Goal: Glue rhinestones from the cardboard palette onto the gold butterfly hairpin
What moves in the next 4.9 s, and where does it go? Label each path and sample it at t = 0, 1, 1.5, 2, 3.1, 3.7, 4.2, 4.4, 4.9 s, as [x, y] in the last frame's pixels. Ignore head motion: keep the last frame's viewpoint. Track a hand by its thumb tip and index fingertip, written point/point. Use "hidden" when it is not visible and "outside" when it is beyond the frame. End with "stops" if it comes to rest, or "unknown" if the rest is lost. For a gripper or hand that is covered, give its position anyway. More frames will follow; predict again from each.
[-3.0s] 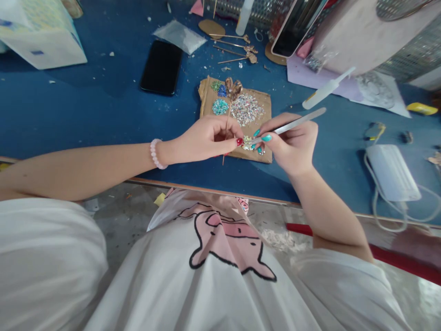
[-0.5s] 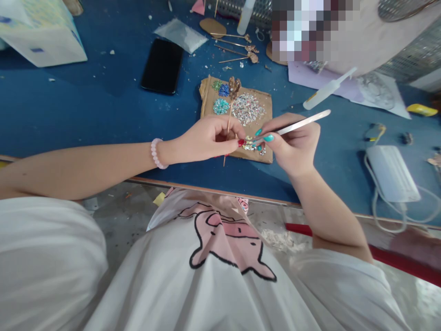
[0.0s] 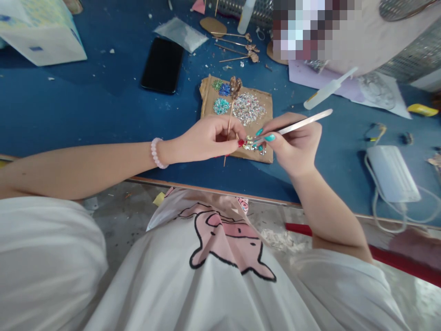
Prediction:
gold butterfly hairpin: [231, 114] [230, 115] [230, 114] [229, 111] [233, 116] [234, 121] stops
metal tweezers: [291, 127] [291, 128] [292, 128] [292, 127] [293, 127] [287, 130] [282, 129] stops
right hand: [263, 136]/[258, 135] [263, 137]/[258, 136] [263, 136]/[259, 136] [265, 134]/[259, 134] [266, 139]/[262, 136] [257, 142]/[256, 140] stops

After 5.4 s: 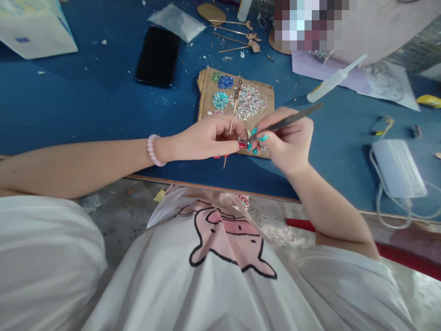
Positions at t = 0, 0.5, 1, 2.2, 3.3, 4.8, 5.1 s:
metal tweezers: [284, 122] [284, 122] [284, 121] [291, 123] [288, 124] [293, 116] [293, 115]
left hand: [236, 149]/[240, 145] [235, 149]/[241, 145] [233, 149]/[242, 146] [240, 131]/[235, 142] [243, 137]/[233, 144] [247, 135]/[239, 155] [245, 136]/[239, 157]
right hand: [254, 136]/[253, 134] [258, 134]/[255, 135] [262, 131]/[256, 134] [266, 130]/[262, 125] [262, 130]/[257, 127] [275, 117]/[260, 122] [275, 115]/[260, 120]

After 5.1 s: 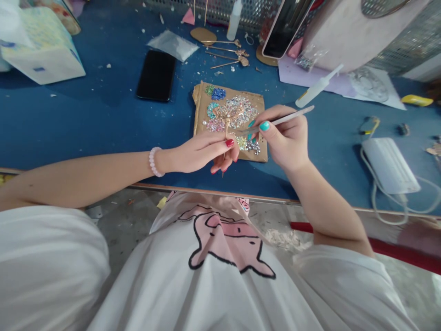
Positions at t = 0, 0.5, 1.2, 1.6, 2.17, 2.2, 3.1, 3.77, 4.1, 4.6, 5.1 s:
gold butterfly hairpin: [227, 131] [217, 118] [200, 97] [200, 102] [193, 120] [193, 119] [198, 138] [200, 155] [201, 157] [202, 159] [201, 155]
metal tweezers: [276, 122] [285, 100] [279, 105] [277, 109] [263, 134] [263, 134] [266, 164] [259, 163] [265, 161] [249, 155] [251, 155]
left hand: [236, 142]/[232, 162] [232, 127]/[226, 148] [206, 98]/[208, 113] [206, 105]/[209, 118] [202, 122]/[200, 138] [202, 122]/[200, 138] [208, 142]/[208, 150] [208, 158]/[216, 158] [208, 163]/[217, 162] [208, 164]/[221, 163] [209, 161]/[222, 155]
right hand: [259, 123]/[249, 127] [270, 92]/[265, 104] [264, 97]/[264, 105] [253, 108]/[255, 115] [245, 132]/[244, 140] [245, 132]/[244, 140] [245, 157]/[245, 160] [245, 157]/[245, 160] [245, 157]/[248, 159] [235, 151]/[237, 153] [236, 152]/[237, 154]

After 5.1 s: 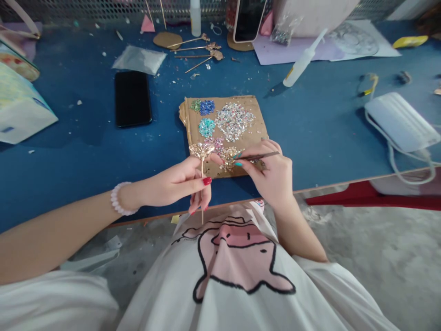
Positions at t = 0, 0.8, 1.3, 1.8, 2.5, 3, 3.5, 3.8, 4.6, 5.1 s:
gold butterfly hairpin: [202, 173] [198, 166] [193, 156] stops
metal tweezers: [254, 156] [255, 167] [251, 168] [255, 164] [253, 164] [257, 159] [256, 159] [256, 155] stops
left hand: [213, 178]/[224, 165] [208, 170]/[218, 156] [203, 158]/[211, 145] [203, 159]/[212, 146] [201, 161]/[210, 148] stops
right hand: [237, 157]/[239, 159] [245, 161]/[238, 161] [239, 165]/[232, 168] [245, 160]/[239, 162] [244, 160]/[240, 165] [248, 154]/[243, 159] [247, 156]/[242, 163] [249, 151]/[242, 158] [245, 151]/[241, 157] [244, 151]/[240, 157]

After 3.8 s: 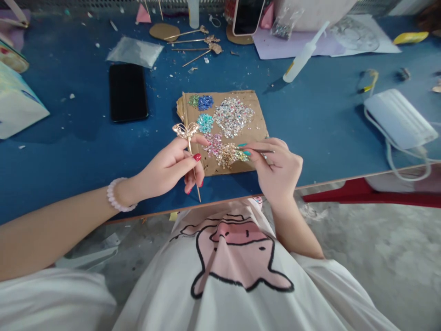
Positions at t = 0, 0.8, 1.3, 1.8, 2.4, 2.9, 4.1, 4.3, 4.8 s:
gold butterfly hairpin: [191, 153] [192, 153] [191, 153] [192, 154] [192, 153] [192, 153] [200, 169] stops
metal tweezers: [256, 151] [253, 150] [252, 151] [253, 150] [253, 150] [257, 152] [265, 180] [265, 180] [253, 181]
left hand: [200, 157]/[208, 146] [201, 156]/[209, 147] [202, 156]/[208, 147] [202, 156]/[209, 147] [201, 157]/[212, 145] [202, 157]/[212, 145] [205, 166]/[199, 170] [204, 169]/[195, 170] [207, 173]/[191, 171]
right hand: [248, 147]/[241, 154] [244, 147]/[240, 153] [243, 147]/[239, 153] [245, 147]/[239, 153] [244, 148]/[240, 152] [246, 150]/[242, 157] [242, 176]/[238, 173] [240, 177]/[234, 175] [231, 174]/[226, 175]

